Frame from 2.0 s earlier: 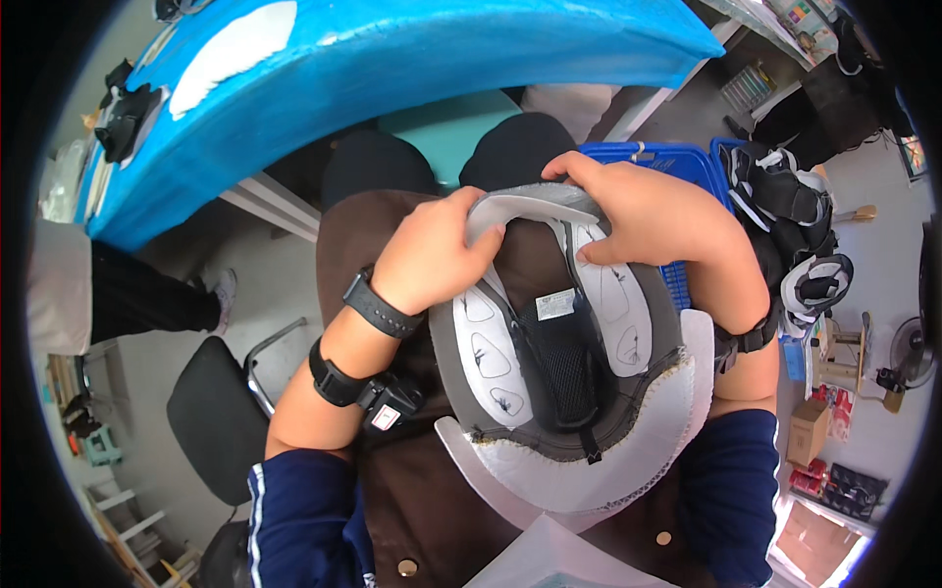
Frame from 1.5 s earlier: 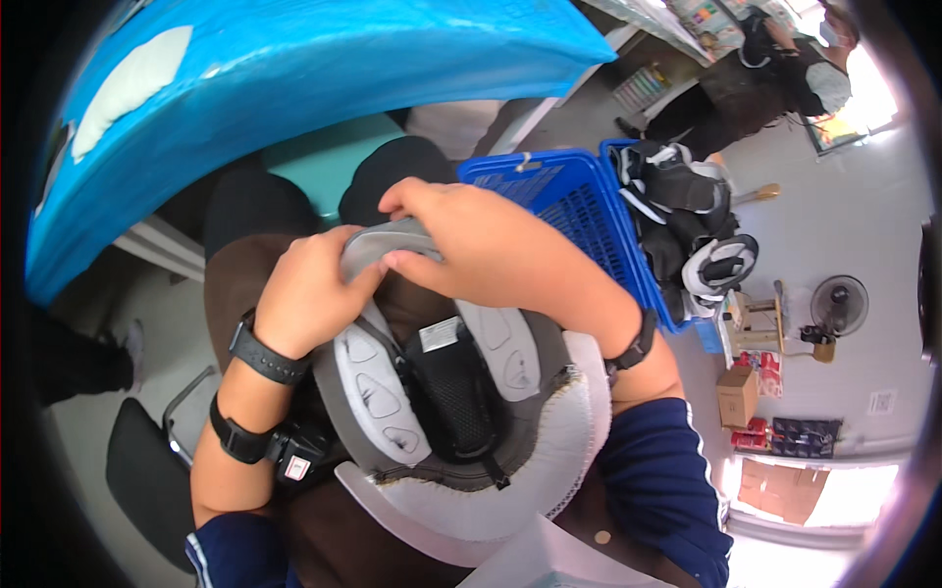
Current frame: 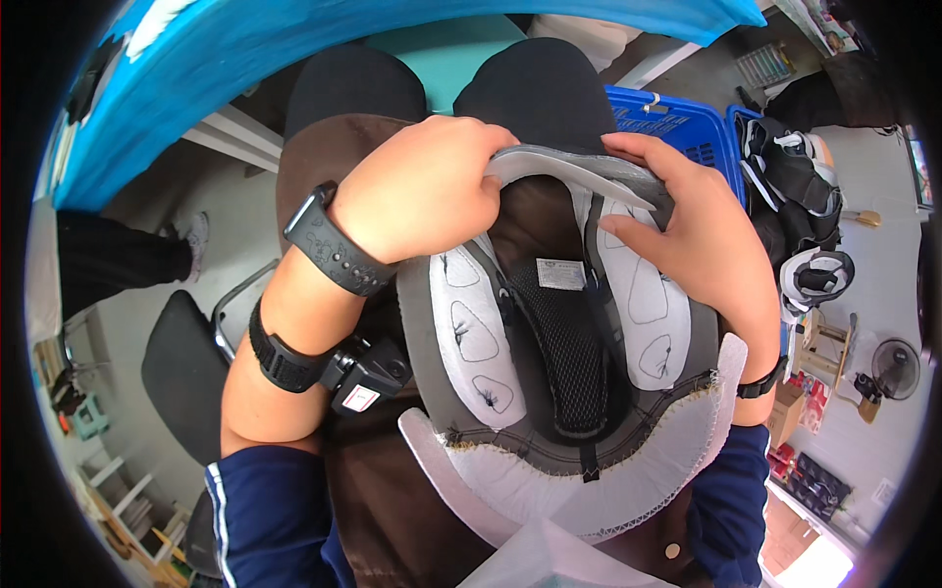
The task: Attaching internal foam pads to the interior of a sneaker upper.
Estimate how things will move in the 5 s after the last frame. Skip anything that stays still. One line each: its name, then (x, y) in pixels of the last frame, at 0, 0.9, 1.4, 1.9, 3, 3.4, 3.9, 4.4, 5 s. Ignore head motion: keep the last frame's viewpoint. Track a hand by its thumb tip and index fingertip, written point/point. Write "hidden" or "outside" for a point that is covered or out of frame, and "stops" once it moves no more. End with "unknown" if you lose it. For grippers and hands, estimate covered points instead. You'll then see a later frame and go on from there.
left hand: (483, 176)/(512, 141) (505, 203)/(510, 176) (535, 152)/(521, 156) (493, 193)/(516, 161) (490, 172)/(511, 147) (526, 182)/(551, 162) (557, 194)/(579, 180) (574, 211)/(589, 198) (533, 179)/(541, 166)
right hand: (621, 210)/(614, 141) (624, 252)/(635, 248) (610, 271)/(601, 267) (603, 255)/(602, 254) (600, 200)/(632, 206) (604, 199)/(639, 216) (604, 212)/(641, 226) (609, 222)/(629, 220) (595, 190)/(601, 179)

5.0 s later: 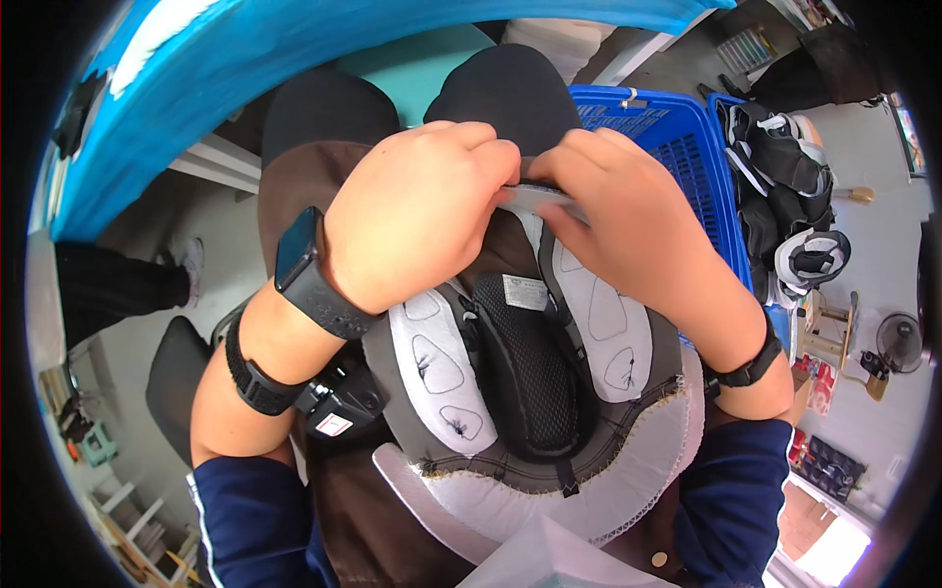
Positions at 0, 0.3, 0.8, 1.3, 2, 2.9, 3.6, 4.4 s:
gray and black padded sneaker upper: (536, 359) (529, 357) (520, 348) (462, 328) (473, 284) (461, 284) (441, 261) (447, 277)
left hand: (489, 187)/(495, 172) (457, 189)/(459, 179) (429, 175)/(429, 156) (431, 157)/(425, 146) (429, 171)/(411, 160) (385, 195)/(365, 189) (394, 170)/(383, 138) (397, 191)/(369, 185)
right hand: (553, 191)/(557, 179) (539, 194)/(539, 179) (515, 157)/(521, 149) (470, 151)/(464, 144) (487, 170)/(502, 158) (519, 180)/(531, 160) (474, 155)/(466, 108) (485, 176)/(519, 175)

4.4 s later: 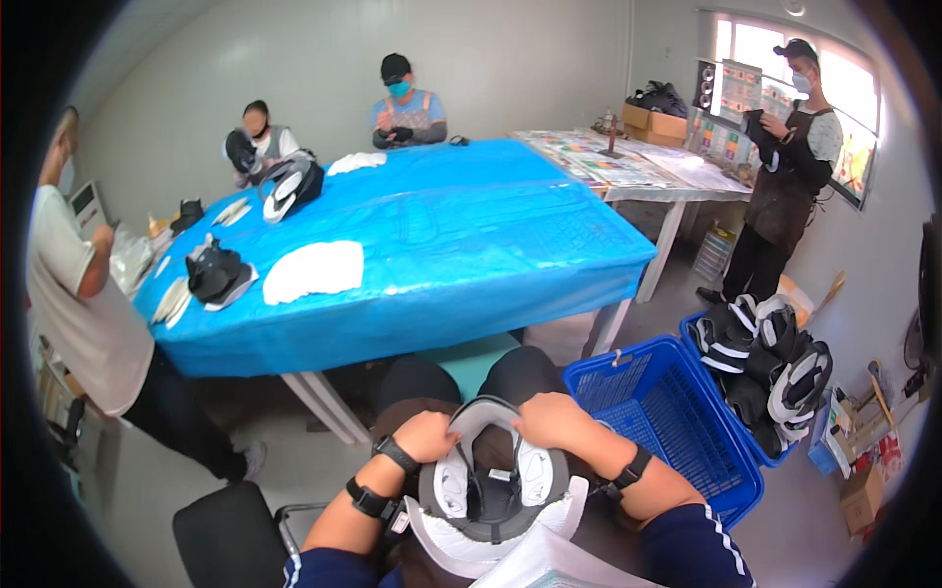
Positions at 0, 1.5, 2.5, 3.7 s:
gray and black padded sneaker upper: (492, 484) (506, 425) (502, 433) (490, 407)
left hand: (461, 432)/(443, 429) (475, 358)/(477, 341) (447, 389)/(441, 382) (445, 436)/(432, 382)
right hand: (512, 421)/(533, 421) (509, 349)/(507, 333) (526, 377)/(530, 357) (539, 390)/(535, 367)

